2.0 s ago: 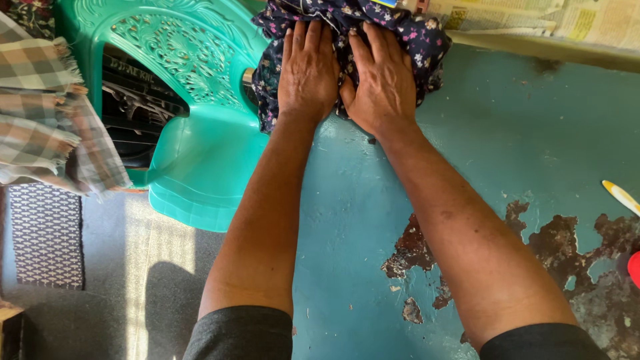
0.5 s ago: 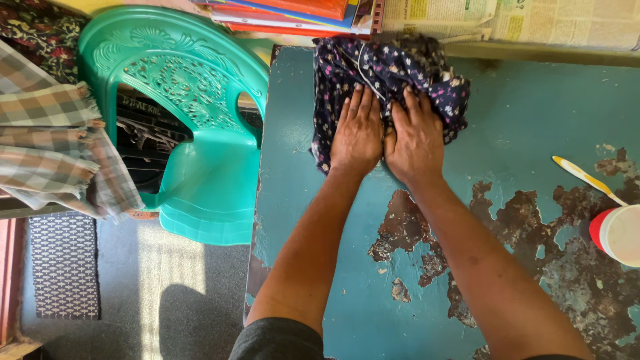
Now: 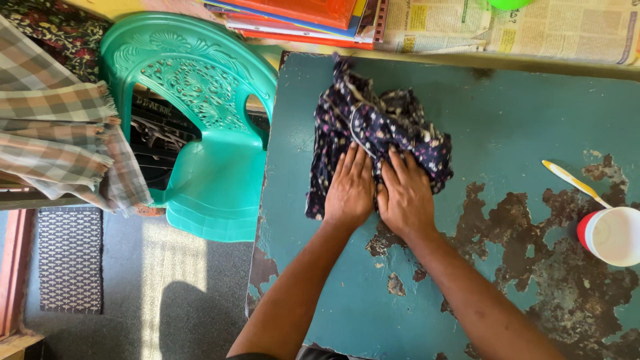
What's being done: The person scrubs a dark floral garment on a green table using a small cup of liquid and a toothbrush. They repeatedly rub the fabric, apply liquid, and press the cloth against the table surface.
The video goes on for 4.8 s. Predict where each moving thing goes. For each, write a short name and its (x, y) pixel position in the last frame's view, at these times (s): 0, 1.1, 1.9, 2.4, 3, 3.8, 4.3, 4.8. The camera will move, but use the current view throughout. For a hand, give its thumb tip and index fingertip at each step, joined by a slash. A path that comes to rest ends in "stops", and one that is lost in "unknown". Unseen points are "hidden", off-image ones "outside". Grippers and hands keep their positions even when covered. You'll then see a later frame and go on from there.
dark floral garment: (378, 135) (383, 90) (365, 127) (349, 204) (317, 185) (341, 251) (378, 251) (411, 253)
left hand: (372, 178)/(365, 149) (381, 116)/(371, 93) (364, 161)/(356, 136) (351, 237)/(336, 209) (315, 212)/(302, 193) (342, 278)/(324, 254) (390, 287)/(371, 263) (416, 279)/(395, 257)
right hand: (384, 187)/(387, 162) (391, 108)/(388, 92) (377, 160)/(372, 140) (365, 232)/(361, 206) (330, 212)/(324, 192) (359, 272)/(345, 258) (402, 271)/(388, 255) (448, 275)/(436, 258)

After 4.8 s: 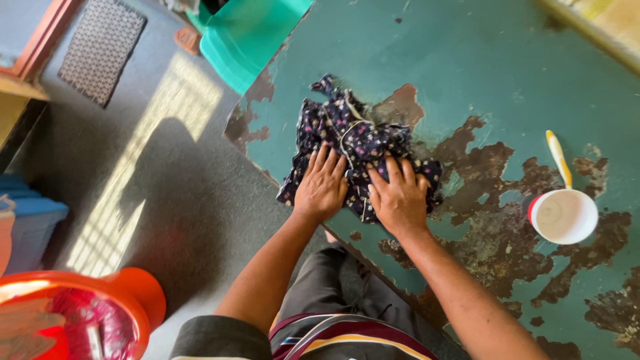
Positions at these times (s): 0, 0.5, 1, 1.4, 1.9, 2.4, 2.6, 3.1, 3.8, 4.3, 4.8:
dark floral garment: (355, 155) (336, 137) (306, 120) (349, 186) (443, 259) (455, 267) (452, 259) (446, 249) (503, 330) outside outside
left hand: (344, 180)/(340, 156) (331, 164)/(324, 140) (303, 145)/(291, 118) (349, 222)/(336, 195) (440, 299)/(427, 266) (449, 301)/(438, 271) (451, 292)/(436, 266) (447, 281)/(432, 253) outside/(480, 337) outside outside
right hand: (371, 189)/(371, 168) (342, 165)/(342, 152) (314, 145)/(309, 131) (363, 218)/(356, 202) (459, 293)/(450, 277) (472, 303)/(462, 283) (462, 290)/(455, 272) (455, 278)/(449, 261) outside/(517, 356) outside outside

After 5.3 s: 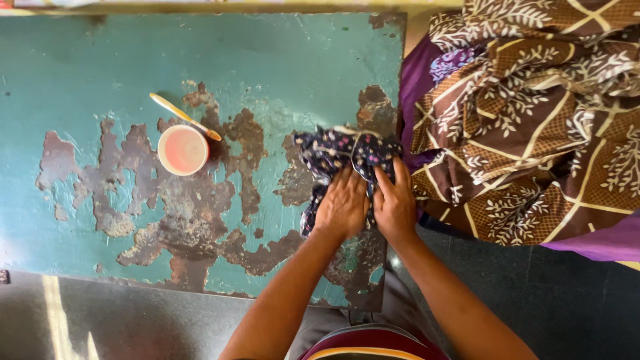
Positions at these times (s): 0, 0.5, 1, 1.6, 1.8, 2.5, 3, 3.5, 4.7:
dark floral garment: (350, 168) (356, 111) (352, 23) (346, 8) (316, 3) (276, 46) (296, 43) (272, 98) (287, 164)
left hand: (367, 198)/(361, 174) (371, 138)/(367, 110) (364, 51)/(360, 19) (342, 28)/(336, 1) (309, 20)/outside (275, 70)/(264, 44) (291, 69)/(282, 44) (274, 127)/(260, 102) (280, 194)/(274, 165)
right hand: (380, 188)/(378, 166) (386, 125)/(385, 102) (378, 37)/(377, 11) (355, 1)/outside outside (278, 59)/(282, 45) (296, 50)/(301, 31) (280, 121)/(277, 101) (290, 185)/(291, 165)

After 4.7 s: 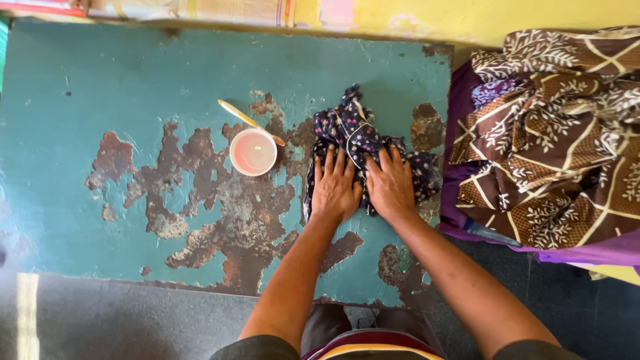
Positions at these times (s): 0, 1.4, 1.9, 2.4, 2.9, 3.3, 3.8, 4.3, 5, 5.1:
dark floral garment: (365, 155) (353, 174) (325, 177) (307, 183) (291, 164) (278, 160) (246, 179) (221, 179) (249, 130) (247, 123)
red and white cup: (253, 152) (253, 152) (253, 152) (258, 148) (202, 131) (165, 125) stops
yellow and white toothbrush: (251, 122) (251, 122) (251, 122) (251, 122) (251, 122) (251, 122) (223, 113) (183, 110) stops
left hand: (357, 183)/(348, 157) (344, 196)/(338, 170) (315, 204)/(315, 183) (281, 210)/(281, 184) (266, 203)/(269, 181) (259, 204)/(263, 182) (225, 197)/(225, 171) (208, 203)/(206, 177) (232, 132)/(233, 112) (230, 123)/(228, 103)
right hand: (368, 174)/(369, 156) (354, 192)/(352, 174) (322, 203)/(324, 186) (246, 132)/(253, 129) (193, 114)/(201, 118) (157, 107)/(165, 104) (197, 114)/(204, 109) (198, 169)/(208, 150) (250, 131)/(245, 114) (245, 118)/(242, 102)

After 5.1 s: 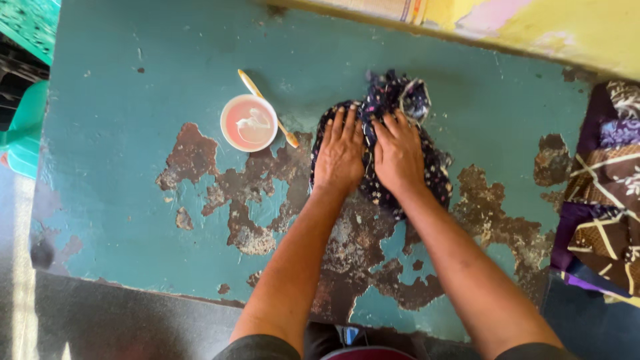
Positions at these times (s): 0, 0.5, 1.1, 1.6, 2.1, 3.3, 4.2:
dark floral garment: (382, 145) (389, 156) (391, 60) (392, 37) (400, 73) (348, 25) (375, 54)
left hand: (362, 143)/(357, 115) (364, 170)/(360, 143) (366, 66)/(359, 40) (368, 40)/(362, 9) (372, 94)/(366, 64) (320, 35)/(300, 9) (350, 66)/(344, 38)
right hand: (380, 138)/(378, 118) (378, 184)/(383, 157) (387, 81)/(386, 53) (391, 46)/(392, 19) (392, 100)/(394, 72) (342, 40)/(334, 15) (370, 75)/(370, 49)

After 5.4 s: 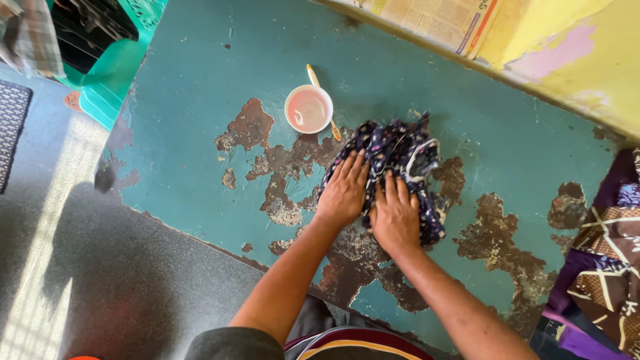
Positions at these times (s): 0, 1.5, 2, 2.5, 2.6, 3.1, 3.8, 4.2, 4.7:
dark floral garment: (388, 175) (317, 197) (290, 183) (260, 168) (254, 172) (261, 222) (337, 213) (333, 213) (282, 199)
left hand: (360, 186)/(364, 160) (281, 199)/(289, 172) (251, 188)/(253, 158) (221, 179)/(217, 153) (215, 189)/(211, 164) (232, 255)/(228, 227) (314, 242)/(314, 212) (310, 239)/(311, 210) (248, 221)/(242, 194)
right hand: (374, 205)/(380, 183) (290, 222)/(297, 202) (261, 205)/(267, 183) (234, 196)/(236, 174) (228, 203)/(228, 182) (252, 261)/(244, 242) (334, 246)/(343, 215) (331, 245)/(329, 225) (266, 233)/(263, 217)

